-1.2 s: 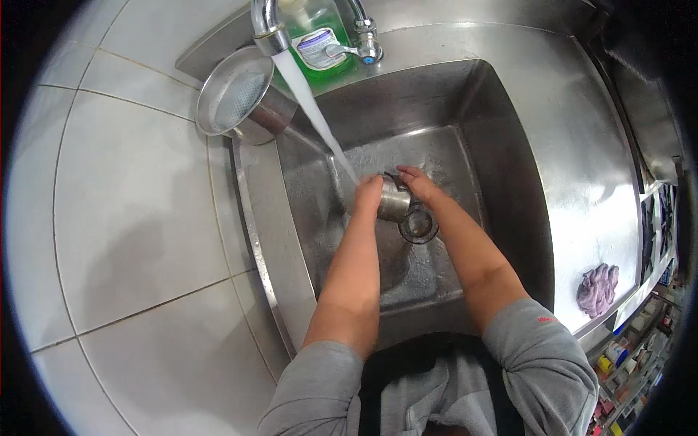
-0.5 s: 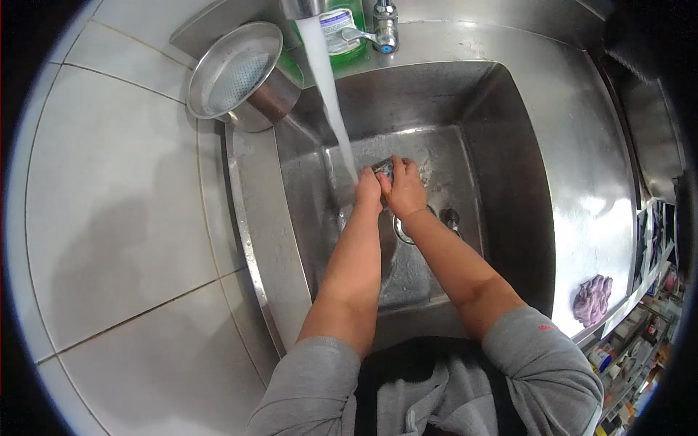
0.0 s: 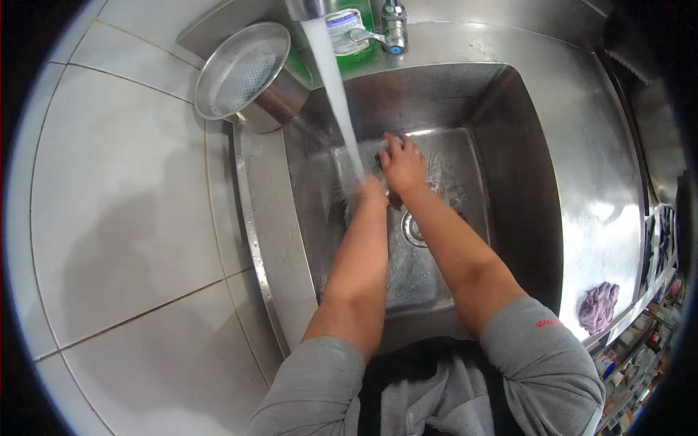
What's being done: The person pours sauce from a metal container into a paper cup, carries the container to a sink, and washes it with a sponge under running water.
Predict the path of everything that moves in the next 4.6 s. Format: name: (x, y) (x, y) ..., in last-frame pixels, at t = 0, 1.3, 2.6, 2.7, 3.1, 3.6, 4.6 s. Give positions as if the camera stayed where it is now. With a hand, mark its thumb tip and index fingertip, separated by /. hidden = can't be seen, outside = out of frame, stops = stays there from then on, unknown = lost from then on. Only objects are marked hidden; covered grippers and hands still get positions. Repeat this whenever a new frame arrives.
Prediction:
dark scouring sponge: (381, 159) (391, 173) (390, 171) (390, 171) (392, 170) (394, 169) (399, 168)
left hand: (364, 168)/(367, 173) (380, 168)/(380, 171) (382, 166)/(387, 172) (378, 166)/(383, 171) (384, 169)/(383, 170) (388, 165)/(392, 170) (384, 160)/(387, 167)
right hand: (383, 154)/(392, 140) (390, 153)/(395, 158) (396, 182)/(396, 167) (393, 165)/(393, 157) (394, 172)/(396, 162) (398, 167)/(400, 162) (403, 158)/(406, 153)

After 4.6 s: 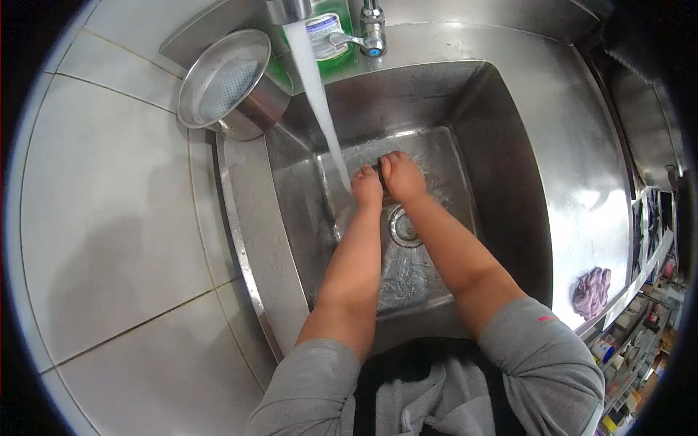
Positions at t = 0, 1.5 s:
dark scouring sponge: (382, 170) (457, 167)
left hand: (367, 163)/(369, 170) (424, 235)/(435, 203)
right hand: (385, 159)/(388, 155) (458, 191)/(462, 128)

